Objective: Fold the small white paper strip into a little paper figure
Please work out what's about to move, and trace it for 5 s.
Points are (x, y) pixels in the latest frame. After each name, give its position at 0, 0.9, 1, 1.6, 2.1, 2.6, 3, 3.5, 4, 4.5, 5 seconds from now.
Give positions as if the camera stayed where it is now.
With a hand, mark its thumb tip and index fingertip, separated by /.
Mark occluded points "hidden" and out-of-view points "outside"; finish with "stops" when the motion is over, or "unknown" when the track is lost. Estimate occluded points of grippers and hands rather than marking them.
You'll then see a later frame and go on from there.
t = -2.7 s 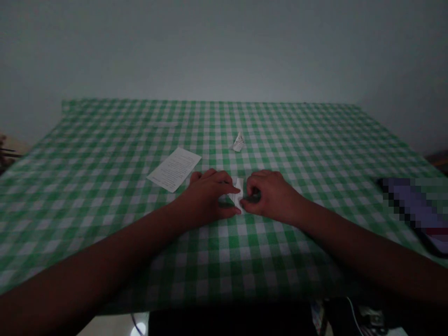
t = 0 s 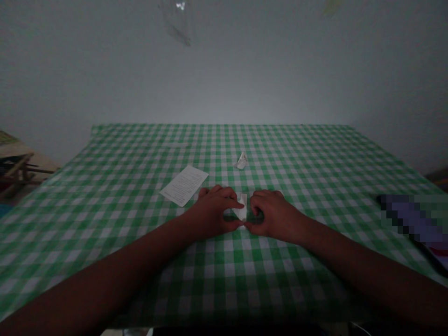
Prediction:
right hand: (247, 224)/(257, 216) (248, 226)/(257, 217) (247, 225)/(256, 217) (247, 216)/(258, 211) (248, 204)/(261, 204) (249, 194)/(262, 195) (250, 200)/(263, 201) (250, 203)/(263, 204) (249, 207)/(261, 208) (247, 211)/(259, 212) (247, 217)/(258, 215)

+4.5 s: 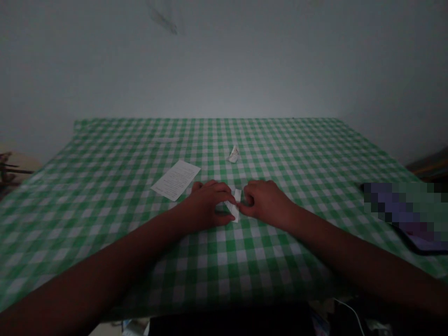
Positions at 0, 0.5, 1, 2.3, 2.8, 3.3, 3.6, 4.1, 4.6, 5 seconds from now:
left hand: (231, 220)/(235, 207) (231, 220)/(235, 202) (232, 220)/(233, 207) (229, 220)/(233, 208) (223, 215)/(235, 203) (225, 214)/(233, 199) (226, 215)/(231, 205) (221, 206)/(229, 205) (217, 205)/(226, 207) (221, 207)/(231, 205)
right hand: (239, 203)/(250, 204) (238, 209)/(249, 207) (241, 203)/(252, 204) (243, 185)/(254, 189) (239, 210)/(236, 196) (241, 208)/(243, 202) (240, 205)/(245, 203) (241, 205)/(241, 203) stops

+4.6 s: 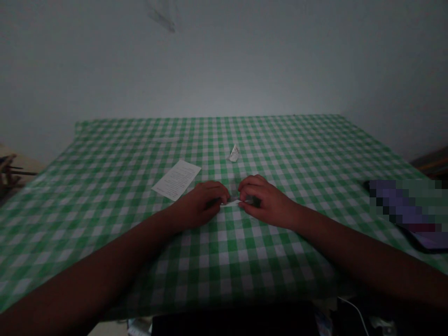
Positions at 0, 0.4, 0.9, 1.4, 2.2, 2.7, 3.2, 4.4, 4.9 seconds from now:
right hand: (242, 204)/(243, 204) (243, 206)/(242, 206) (241, 206)/(241, 206) (238, 209)/(234, 208) (238, 209)/(236, 209) (239, 207)/(237, 207) (238, 200)/(239, 203) (240, 198)/(242, 200) (235, 202)/(230, 198)

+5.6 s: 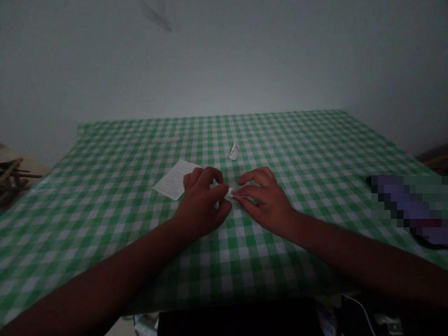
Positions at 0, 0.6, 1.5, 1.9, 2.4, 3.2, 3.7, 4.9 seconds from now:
left hand: (223, 197)/(223, 200) (225, 197)/(227, 197) (225, 195)/(226, 195) (219, 193)/(221, 193) (219, 193)/(220, 194) (219, 192)/(221, 193) (219, 192)/(221, 193) (217, 195)/(234, 191)
right hand: (238, 197)/(234, 198) (237, 197)/(233, 198) (237, 196)/(234, 194) (245, 190)/(242, 193) (249, 189)/(243, 188) (241, 193)/(239, 188) (241, 192)/(240, 192) (245, 191)/(242, 192)

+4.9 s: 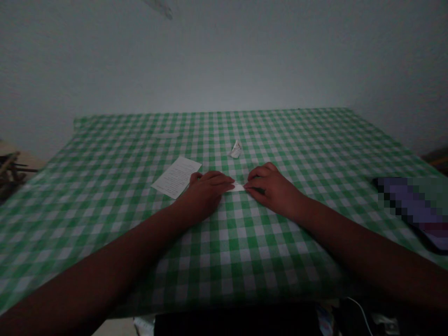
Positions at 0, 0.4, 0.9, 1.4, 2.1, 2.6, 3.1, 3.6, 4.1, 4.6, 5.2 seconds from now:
left hand: (218, 193)/(235, 189) (219, 197)/(237, 190) (220, 196)/(238, 189) (222, 199)/(241, 194) (222, 198)/(241, 196) (222, 198)/(241, 196) (223, 197)/(238, 192) stops
right hand: (247, 190)/(243, 191) (246, 191)/(240, 189) (251, 194)/(248, 193) (248, 194)/(247, 197) (247, 195)/(248, 197) (250, 196)/(251, 198) (248, 195)/(243, 197) (246, 192)/(245, 194) (245, 194)/(243, 194) (248, 195)/(247, 196) (243, 198)/(244, 191)

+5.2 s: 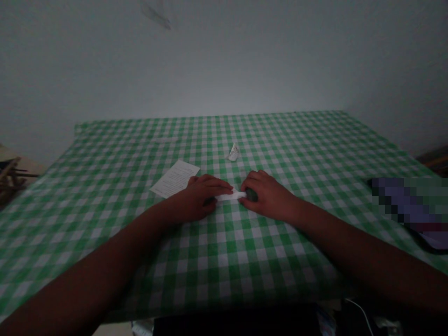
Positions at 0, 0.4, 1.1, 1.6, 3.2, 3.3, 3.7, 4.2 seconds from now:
left hand: (213, 203)/(234, 194) (216, 206)/(235, 199) (219, 206)/(236, 200) (219, 206)/(235, 199) (225, 200)/(236, 196) (225, 200)/(235, 198) (222, 201)/(234, 202) (218, 201)/(235, 201)
right hand: (241, 201)/(242, 195) (241, 200)/(241, 195) (242, 200)/(241, 195) (242, 199)/(240, 197) (251, 203)/(247, 206) (250, 200)/(246, 204) (239, 198)/(236, 201) (238, 198)/(236, 200)

